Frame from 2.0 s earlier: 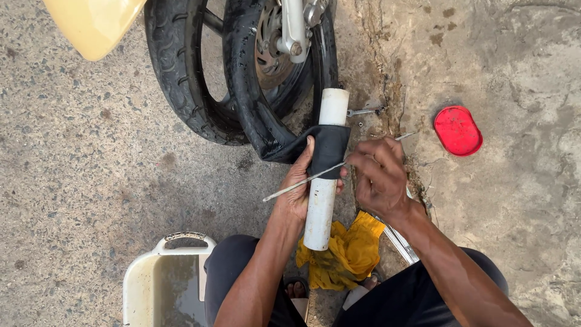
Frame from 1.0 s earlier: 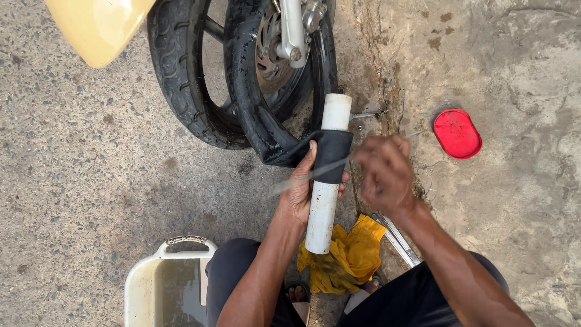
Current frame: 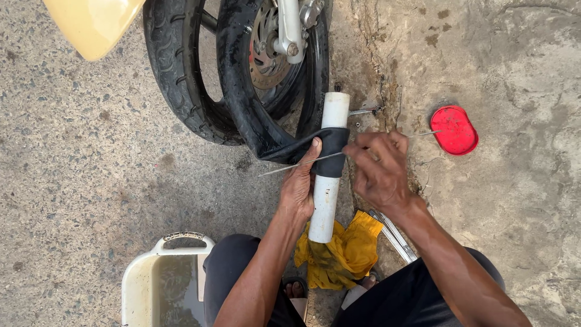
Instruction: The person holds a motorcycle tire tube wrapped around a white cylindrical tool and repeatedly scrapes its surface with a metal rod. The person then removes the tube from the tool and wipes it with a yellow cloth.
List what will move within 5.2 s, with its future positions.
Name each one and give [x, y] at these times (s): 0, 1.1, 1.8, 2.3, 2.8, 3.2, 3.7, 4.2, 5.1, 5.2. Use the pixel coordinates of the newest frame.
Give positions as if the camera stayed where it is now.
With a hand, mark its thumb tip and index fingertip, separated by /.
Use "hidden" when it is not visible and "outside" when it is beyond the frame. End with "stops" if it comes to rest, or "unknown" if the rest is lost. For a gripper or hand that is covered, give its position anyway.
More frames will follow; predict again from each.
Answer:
thin metal scraping blade: [350, 152] [358, 148] [348, 159] [348, 158] [354, 150] [349, 158] [347, 158] [349, 160] [383, 134] [384, 133]
left hand: [317, 143]/[326, 146] [312, 142]/[330, 147] [306, 137]/[336, 151] [307, 138]/[337, 153] [313, 139]/[337, 150] [317, 140]/[335, 148] [319, 144]/[328, 145] [314, 142]/[327, 147] [316, 138]/[347, 155] [317, 139]/[349, 154]
right hand: [368, 153]/[350, 147] [368, 148]/[353, 152] [367, 152]/[351, 154] [367, 151]/[352, 154] [370, 144]/[355, 150] [368, 153]/[352, 151] [365, 155]/[350, 150] [367, 160]/[348, 156] [360, 152]/[358, 133] [356, 153]/[359, 135]

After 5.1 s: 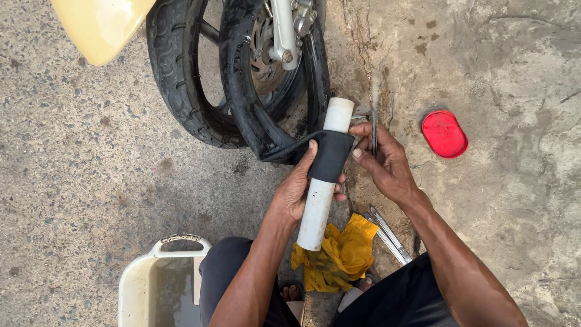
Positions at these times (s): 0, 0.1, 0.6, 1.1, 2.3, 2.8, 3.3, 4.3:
black rubber inner tube: [264, 135] [265, 135] [262, 137] [257, 137] [257, 136] stops
white plastic pipe: [324, 175] [324, 177] [312, 172] [306, 169] [310, 168] [306, 170] stops
thin metal scraping blade: [375, 136] [375, 136] [375, 135] [353, 143] [361, 137] [362, 142] [367, 165] [374, 148]
left hand: [310, 141]/[340, 157] [312, 142]/[342, 156] [321, 162]/[323, 168] [315, 163]/[320, 161] [325, 169]/[324, 159] [329, 177]/[327, 166] [328, 171]/[328, 160] [326, 176]/[325, 169]
right hand: [353, 155]/[351, 136] [349, 155]/[352, 138] [357, 152]/[359, 135] [340, 155]/[342, 139] [344, 157]/[347, 155] stops

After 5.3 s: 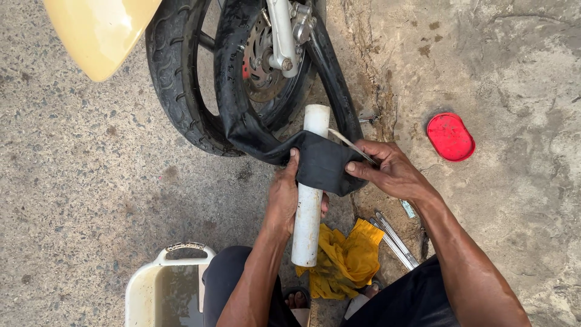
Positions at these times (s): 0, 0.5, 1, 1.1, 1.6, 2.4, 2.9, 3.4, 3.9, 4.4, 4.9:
black rubber inner tube: [259, 144] [263, 144] [272, 143] [270, 143] [272, 143] [269, 142] [253, 137] [259, 136] stops
white plastic pipe: [310, 187] [313, 193] [307, 205] [305, 204] [306, 203] [308, 196] [292, 179] [297, 178] [298, 183] [305, 184] [308, 185]
thin metal scraping blade: [368, 157] [370, 159] [344, 158] [342, 157] [350, 152] [349, 149] [348, 129] [337, 152] [336, 150] [338, 152] [346, 153]
left hand: [293, 149]/[320, 175] [297, 154]/[324, 178] [310, 180]/[324, 193] [309, 181]/[323, 191] [307, 177]/[320, 176] [300, 164]/[329, 178] [290, 164]/[307, 165] [299, 166]/[315, 165] [301, 174]/[317, 172] [304, 172]/[320, 174] [301, 166]/[319, 173]
right hand: [350, 171]/[343, 163] [350, 169]/[346, 170] [329, 176]/[309, 148] [332, 179]/[310, 142] [319, 169]/[312, 153] [323, 164]/[315, 148] [351, 141]/[335, 136] [340, 157]/[338, 152] [343, 151]/[329, 155] [345, 154]/[335, 155] [357, 158]/[341, 161]

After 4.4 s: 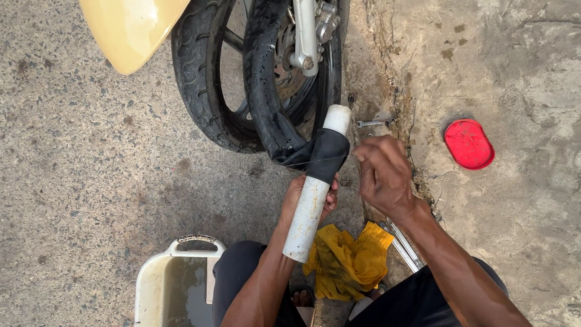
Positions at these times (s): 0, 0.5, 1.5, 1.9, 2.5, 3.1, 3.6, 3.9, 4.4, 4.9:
white plastic pipe: [317, 184] [320, 185] [322, 184] [316, 184] [313, 184] [317, 185] [321, 184] [324, 184] [331, 185] [331, 184]
thin metal scraping blade: [354, 154] [361, 156] [347, 170] [359, 156] [339, 177] [353, 162] [357, 157] [361, 153] [362, 155] [365, 160]
left hand: [317, 172]/[333, 175] [314, 166]/[332, 174] [320, 172]/[333, 168] [320, 174]/[332, 174] [312, 174]/[331, 176] [322, 175]/[338, 177] [321, 172]/[338, 178] [326, 174]/[338, 174] [323, 157]/[341, 174] [321, 158]/[339, 174]
right hand: [361, 157]/[351, 158] [373, 161]/[357, 164] [366, 170]/[349, 169] [365, 160]/[354, 160] [358, 170]/[346, 170] [365, 162]/[353, 163] [361, 159]/[352, 160] [365, 155]/[358, 157] [377, 162]/[360, 160] [374, 165]/[357, 165]

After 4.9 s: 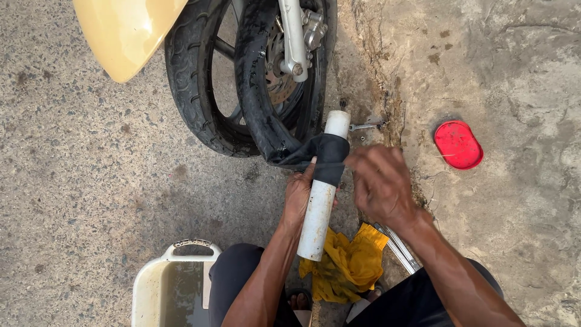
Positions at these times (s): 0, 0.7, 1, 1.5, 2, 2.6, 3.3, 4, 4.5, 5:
white plastic pipe: [324, 186] [311, 184] [309, 184] [314, 184] [322, 187] [319, 186] [310, 183] [300, 181] [309, 185] [306, 184]
thin metal scraping blade: [356, 162] [342, 165] [330, 177] [332, 173] [343, 167] [361, 155] [349, 160] [352, 168] [436, 186] [494, 204]
left hand: [314, 161]/[332, 176] [311, 174]/[327, 177] [312, 175]/[326, 178] [317, 176]/[326, 173] [315, 162]/[332, 172] [315, 166]/[330, 170] [312, 171]/[326, 175] [304, 169]/[318, 171] [311, 168]/[327, 174] [318, 169]/[330, 172]
right hand: [364, 166]/[348, 166] [351, 169]/[342, 166] [345, 171]/[337, 170] [347, 166]/[341, 169] [359, 165]/[345, 163] [359, 161]/[349, 161] [349, 164]/[341, 165] [349, 163]/[342, 166] [423, 163]/[422, 160] [494, 184]/[500, 178]

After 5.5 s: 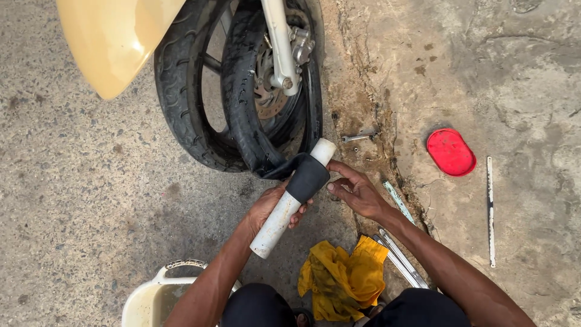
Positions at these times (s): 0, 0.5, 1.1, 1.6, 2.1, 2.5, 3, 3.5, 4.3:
black rubber inner tube: [257, 150] [246, 161] [249, 170] [241, 174] [237, 166] [237, 157] stops
white plastic pipe: [292, 199] [274, 208] [262, 202] [255, 209] [248, 199] [241, 215] [241, 239] [301, 258] [394, 210]
yellow cloth: [343, 278] [343, 278] [343, 278] [343, 278] [343, 278] [343, 278] [343, 278] [340, 282] [385, 253]
left hand: [301, 177]/[316, 176] [285, 168]/[284, 182] [272, 173]/[267, 178] [268, 181]/[264, 189] [257, 163]/[253, 170] [246, 180]/[243, 183] [231, 197]/[243, 225] [322, 241]/[302, 238] [387, 218]/[405, 236]
right hand: [311, 179]/[303, 155] [305, 210]/[308, 213] [288, 144]/[278, 124] [230, 28]/[223, 4] [258, 91]/[234, 68] [287, 217]/[278, 189] [342, 292]/[322, 268] [348, 247]/[341, 237] [345, 240]/[357, 215]

